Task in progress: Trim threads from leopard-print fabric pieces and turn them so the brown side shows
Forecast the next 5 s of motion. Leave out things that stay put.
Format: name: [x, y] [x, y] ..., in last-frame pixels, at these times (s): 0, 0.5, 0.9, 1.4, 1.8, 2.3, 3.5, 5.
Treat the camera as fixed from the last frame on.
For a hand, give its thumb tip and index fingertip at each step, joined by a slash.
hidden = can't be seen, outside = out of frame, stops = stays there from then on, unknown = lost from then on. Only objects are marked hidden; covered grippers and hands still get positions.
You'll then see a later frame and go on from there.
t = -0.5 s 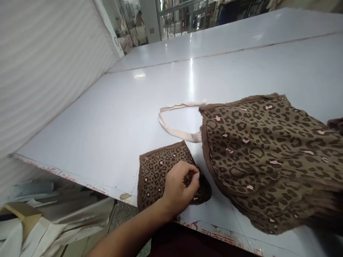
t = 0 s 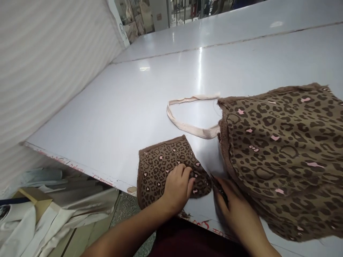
black thread snips: [220, 190] [204, 185] [200, 184] [199, 184] [199, 184] [199, 186] [201, 186] [215, 182]
left hand: [193, 178]/[192, 171] [190, 174]/[191, 177] [191, 178]/[194, 179] [191, 179]/[194, 180] [192, 181]/[195, 183] [193, 181]/[196, 183] [196, 182]/[198, 184] [195, 178]/[196, 180]
right hand: [215, 188]/[213, 177] [201, 185]/[198, 185] [199, 186]/[199, 200] [199, 183]/[197, 196] [199, 182]/[203, 204] [198, 184]/[205, 204] [199, 184]/[209, 205] [204, 180]/[206, 181]

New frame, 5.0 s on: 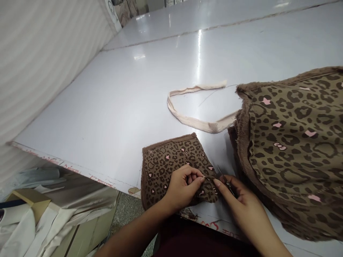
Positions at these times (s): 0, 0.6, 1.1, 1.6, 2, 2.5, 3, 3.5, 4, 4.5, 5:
black thread snips: [226, 181] [216, 159] [217, 166] [219, 172] [219, 176] [214, 173] [237, 185] [244, 196] [232, 191] [233, 191] [218, 195]
leopard-print fabric piece: [174, 163] [186, 178] [231, 162] [306, 135] stops
leopard-print fabric piece: hidden [169, 152] [169, 152] [186, 177] [180, 175] [180, 174] [178, 169] stops
left hand: [203, 178]/[205, 180] [165, 189]/[175, 177] unknown
right hand: [214, 180]/[215, 180] [206, 165]/[202, 155] unknown

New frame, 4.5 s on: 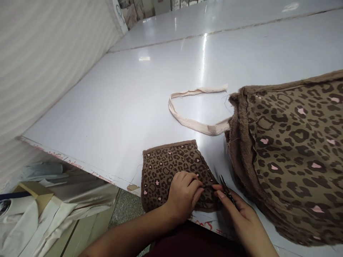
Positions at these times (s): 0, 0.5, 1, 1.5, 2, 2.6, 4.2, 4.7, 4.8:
black thread snips: [228, 192] [212, 195] [210, 194] [210, 194] [209, 193] [210, 194] outside hidden hidden
leopard-print fabric piece: [174, 171] [174, 170] [173, 168] [174, 167] [174, 167] [175, 166] [202, 191] stops
stack of leopard-print fabric pieces: [289, 159] [289, 159] [289, 159] [289, 159] [289, 159] [289, 159] [289, 159] [289, 159] [305, 173]
right hand: [217, 191]/[212, 186] [217, 202]/[212, 209] [211, 196]/[208, 209] [209, 195]/[212, 211] [210, 195]/[212, 209] [211, 198]/[220, 220] outside unknown

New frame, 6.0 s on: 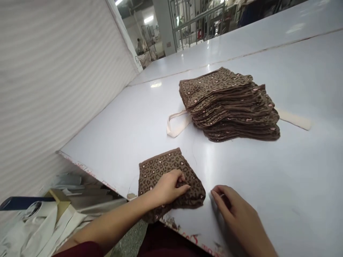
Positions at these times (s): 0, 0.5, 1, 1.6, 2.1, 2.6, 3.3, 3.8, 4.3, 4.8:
leopard-print fabric piece: [167, 175] [154, 188] [154, 174] [142, 181] [151, 181] [157, 181] [152, 180] [155, 180] [136, 182] [157, 182]
left hand: [187, 188]/[183, 186] [175, 189]/[178, 188] [181, 182]/[182, 183] [172, 176]/[172, 178] [177, 184]/[176, 189] [181, 185]/[180, 190] [182, 189]/[183, 194] [190, 206]/[193, 206] [158, 180]/[172, 177] [169, 199]/[171, 196]
right hand: [212, 195]/[212, 197] [196, 195]/[197, 194] [193, 186]/[189, 182] [179, 187]/[182, 194] [187, 199]/[186, 197] [191, 204]/[192, 201] unknown

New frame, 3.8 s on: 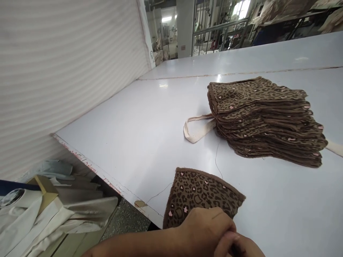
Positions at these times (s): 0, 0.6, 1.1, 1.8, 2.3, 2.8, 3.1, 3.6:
leopard-print fabric piece: [201, 200] [215, 210] [207, 197] [209, 207] [205, 198] [198, 196] [202, 196] [201, 197]
left hand: [235, 238]/[236, 238] [194, 197]/[214, 196] [205, 223]/[206, 219] [224, 194]/[220, 190] [238, 206]/[225, 198] [245, 228]/[240, 234] [245, 227]/[237, 230] [237, 222]/[228, 224]

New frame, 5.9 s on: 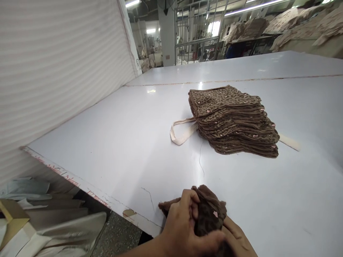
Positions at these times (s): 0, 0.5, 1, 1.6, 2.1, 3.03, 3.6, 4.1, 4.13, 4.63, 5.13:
leopard-print fabric piece: [205, 214] [212, 223] [211, 220] [209, 217] [208, 220] [207, 221] [215, 213] [214, 220] [214, 220] [216, 229] [221, 202]
left hand: [218, 229]/[204, 213] [206, 225]/[201, 214] [207, 206]/[204, 202] [210, 199]/[211, 207] [216, 205]/[213, 207] [212, 201]/[203, 203] [219, 213]/[215, 217] [207, 208]/[205, 216] [207, 209]/[205, 217] [217, 198]/[215, 214] [229, 222]/[225, 210]

